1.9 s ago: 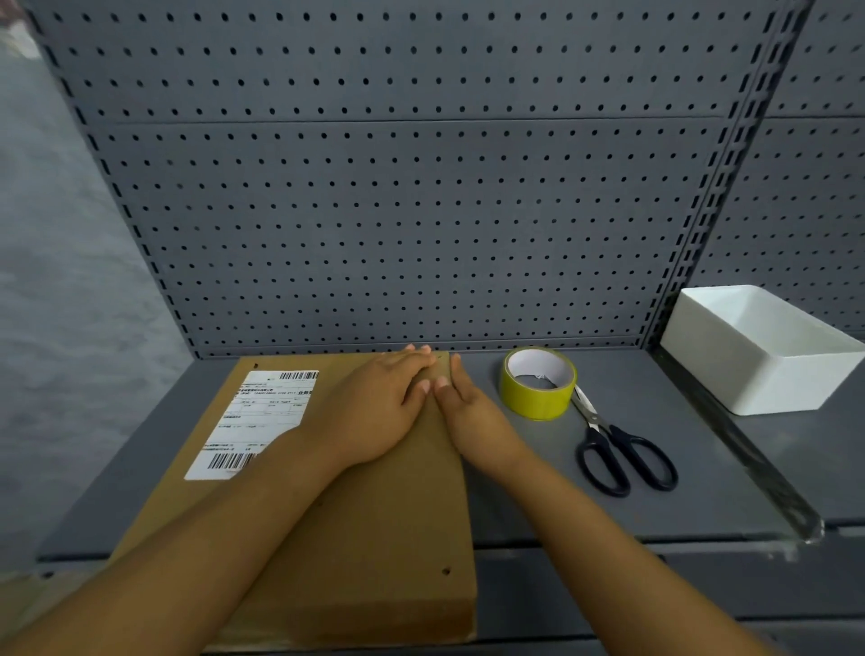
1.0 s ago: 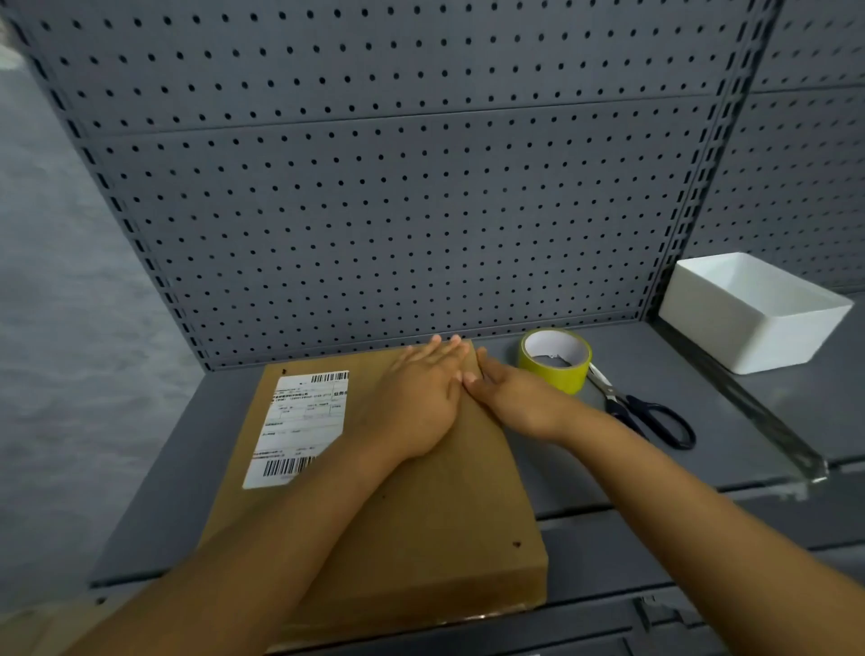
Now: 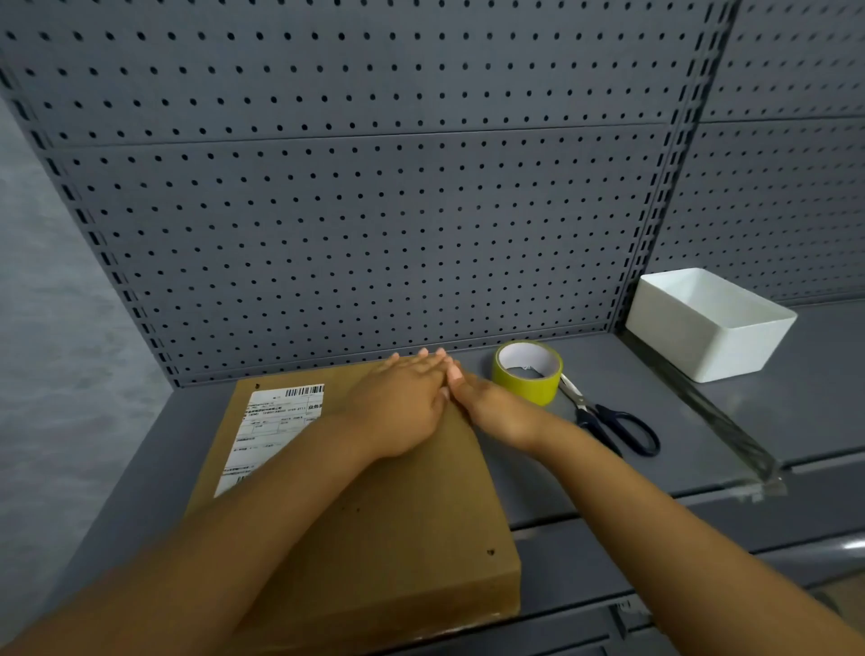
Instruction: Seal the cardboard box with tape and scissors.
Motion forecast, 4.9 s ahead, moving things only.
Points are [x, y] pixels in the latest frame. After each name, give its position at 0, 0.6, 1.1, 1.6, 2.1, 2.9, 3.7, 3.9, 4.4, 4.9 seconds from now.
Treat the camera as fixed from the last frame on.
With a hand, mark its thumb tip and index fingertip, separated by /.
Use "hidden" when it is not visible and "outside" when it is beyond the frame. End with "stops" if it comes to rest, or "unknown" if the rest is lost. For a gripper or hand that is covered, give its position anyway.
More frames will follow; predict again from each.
brown cardboard box with label: [351, 480] [351, 480] [351, 480] [351, 480] [351, 480] [351, 480] [347, 487] [343, 491] [325, 442] [306, 464]
left hand: [446, 381]/[454, 345] [452, 385]/[456, 348] [446, 385]/[441, 333] [444, 384]/[438, 337] [444, 384]/[453, 346] [444, 385]/[447, 357] [356, 379]/[321, 354] [340, 370]/[300, 394] [273, 347]/[247, 361] [267, 379]/[192, 368]
right hand: [433, 362]/[433, 354] [445, 374]/[443, 355] [442, 379]/[446, 349] [446, 383]/[438, 347] [441, 369]/[443, 356] [441, 376]/[441, 348] [478, 418]/[494, 420] [462, 441]/[496, 419] [428, 325]/[486, 281] [384, 369]/[403, 353]

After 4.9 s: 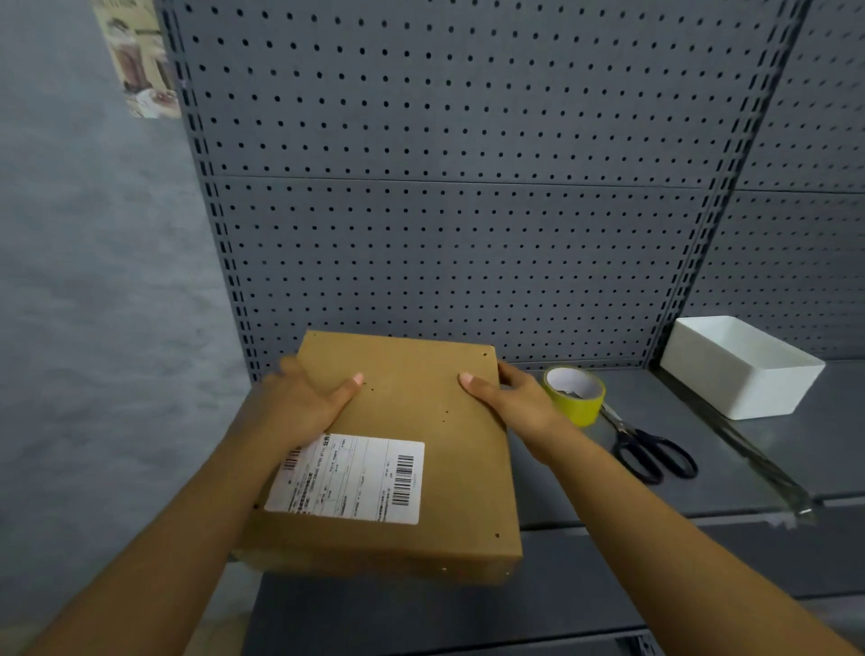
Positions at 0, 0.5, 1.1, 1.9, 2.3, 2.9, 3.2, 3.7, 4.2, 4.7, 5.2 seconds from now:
yellow tape roll: [573, 395] [573, 395] [570, 395] [528, 359] [529, 357] [523, 357] [527, 357] [526, 345] [526, 341] [525, 369] [529, 377]
left hand: [366, 371]/[293, 360] [455, 404]/[443, 367] [514, 371]/[510, 361] [499, 332]/[508, 330] [506, 333]/[506, 325] [481, 329]/[487, 335] [480, 336]/[493, 339] [498, 316]/[494, 321] [491, 310]/[489, 315] [477, 344]/[475, 349] [474, 351]/[469, 355]
right hand: [461, 373]/[471, 363] [465, 371]/[467, 374] [585, 413]/[571, 402] [545, 361]/[539, 355] [542, 354]/[538, 350] [533, 359]/[529, 352] [540, 350]/[535, 347] [537, 336]/[532, 336] [527, 327]/[525, 322] [505, 343]/[524, 354] [495, 350]/[523, 358]

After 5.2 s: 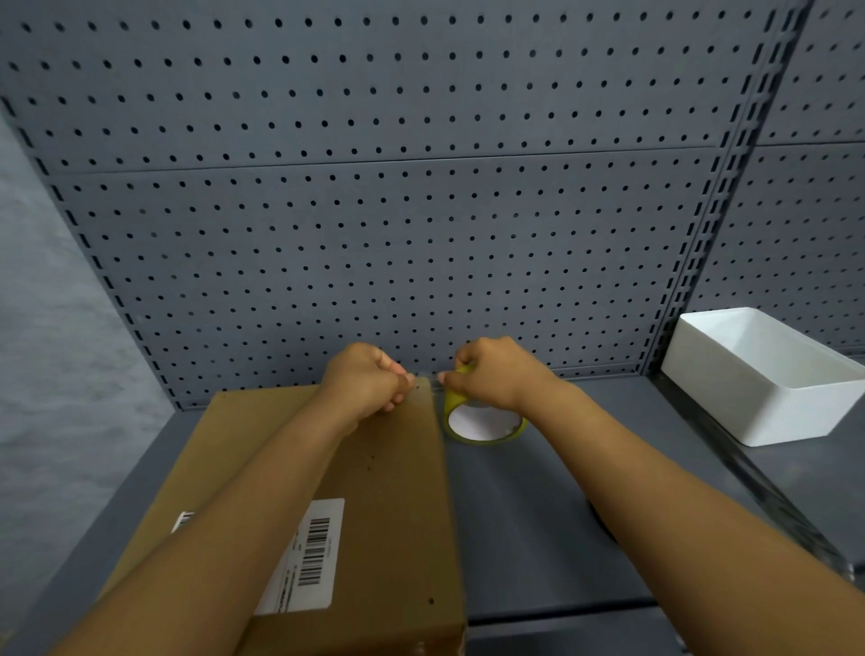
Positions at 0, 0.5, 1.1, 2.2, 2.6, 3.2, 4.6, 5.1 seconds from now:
yellow tape roll: [482, 406] [479, 404] [478, 409] [479, 411] [476, 413] [475, 406] [502, 403] [506, 403]
left hand: [411, 376]/[405, 382] [406, 382]/[403, 388] [406, 377]/[381, 372] [410, 391]/[429, 371] [421, 401]/[433, 371] [418, 396]/[431, 368] [490, 379]/[485, 391] [491, 381]/[489, 389]
right hand: [440, 373]/[474, 382] [437, 376]/[468, 378] [436, 379]/[468, 384] [438, 378]/[471, 385] [436, 376]/[470, 385] [480, 356]/[472, 396] [495, 344]/[510, 368] [625, 470]/[627, 462]

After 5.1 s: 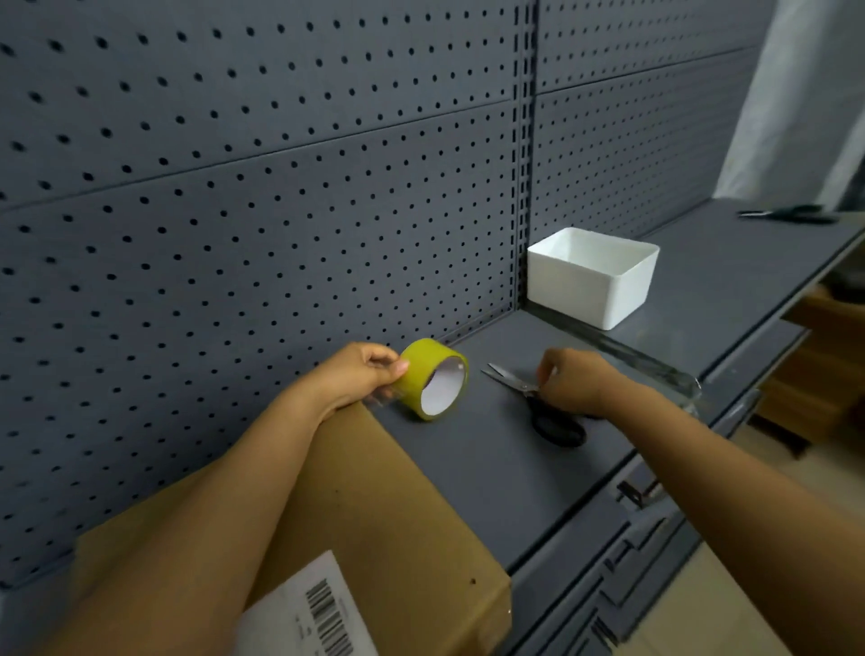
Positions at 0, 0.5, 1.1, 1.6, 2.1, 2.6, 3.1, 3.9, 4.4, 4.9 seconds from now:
yellow tape roll: [431, 377] [432, 381] [431, 381] [433, 380] [433, 381] [432, 381] [434, 379] [458, 377] [467, 374] [467, 374]
black-handled scissors: [541, 407] [532, 425] [471, 465] [428, 450] [425, 444] [495, 466] [559, 438] stops
left hand: [410, 363]/[410, 372] [414, 362]/[412, 369] [413, 365]/[409, 369] [415, 362]/[408, 366] [411, 367]/[410, 366] [409, 365]/[412, 361] [413, 365]/[416, 361] [329, 354]/[340, 373] [359, 415]/[353, 394] [356, 413]/[345, 385]
right hand: [545, 386]/[543, 380] [540, 439]/[560, 416] [468, 458]/[469, 474] [418, 434]/[436, 470] [409, 437]/[427, 461] [494, 490]/[502, 466] [515, 400]/[505, 374] [458, 400]/[459, 382] [355, 423]/[344, 389] [348, 407]/[332, 410]

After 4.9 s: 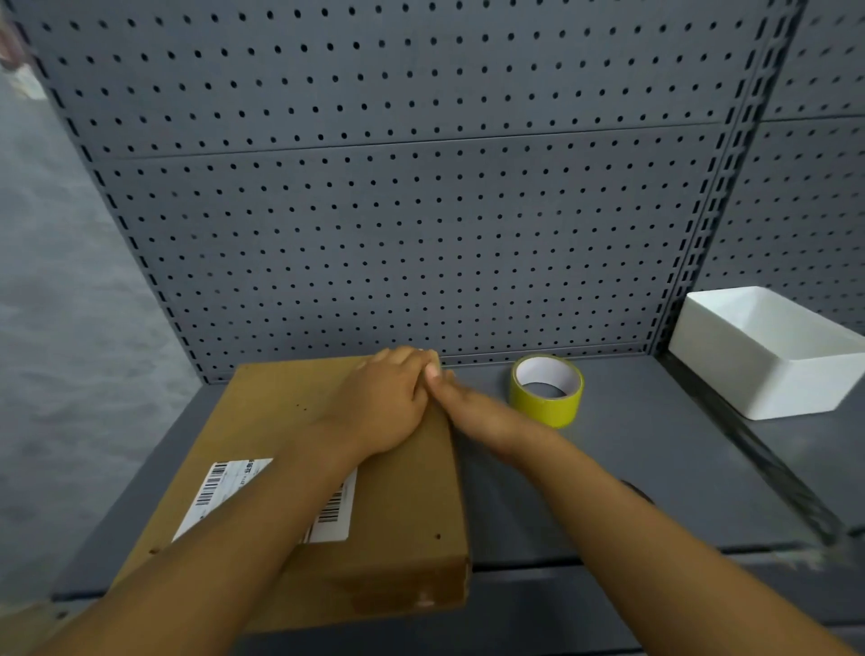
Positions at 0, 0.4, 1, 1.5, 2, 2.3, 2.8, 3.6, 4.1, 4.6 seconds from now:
left hand: [428, 371]/[433, 347] [430, 371]/[440, 345] [426, 373]/[433, 339] [428, 373]/[438, 339] [427, 374]/[438, 341] [399, 370]/[406, 358] [415, 374]/[423, 354] [419, 376]/[431, 352] [417, 374]/[433, 344] [418, 374]/[436, 346]
right hand: [420, 361]/[417, 364] [421, 363]/[420, 354] [421, 361]/[427, 349] [426, 350]/[437, 346] [416, 351]/[428, 345] [413, 366]/[426, 329] [416, 354]/[431, 334] [412, 356]/[409, 347] [406, 361]/[421, 341] [409, 369]/[429, 348]

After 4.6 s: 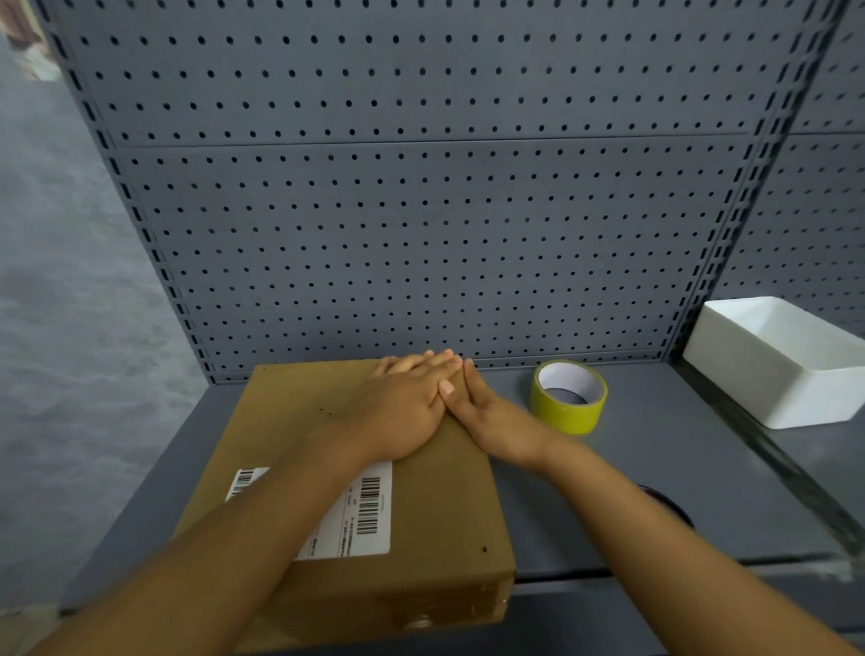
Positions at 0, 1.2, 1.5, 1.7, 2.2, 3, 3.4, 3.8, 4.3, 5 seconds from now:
brown cardboard box with label: [353, 480] [343, 491] [314, 508] [333, 497] [315, 515] [357, 483] stops
yellow tape roll: [568, 396] [568, 396] [568, 396] [568, 396] [568, 396] [568, 396] [568, 396] [556, 394] [513, 360] [506, 356]
left hand: [447, 378]/[462, 349] [403, 373]/[373, 358] [361, 367]/[316, 369] [333, 369]/[300, 383] [302, 377]/[258, 377] [427, 376]/[414, 345] [427, 364]/[413, 363] [421, 344]/[411, 364] [479, 311]/[481, 324] [480, 314]/[478, 324]
right hand: [440, 373]/[454, 351] [449, 469]/[473, 442] [454, 467]/[462, 460] [495, 410]/[511, 436] [433, 427]/[458, 399] [436, 385]/[461, 358] [497, 354]/[504, 342] [576, 410]/[563, 389] [522, 368]/[516, 355] [518, 373]/[517, 366]

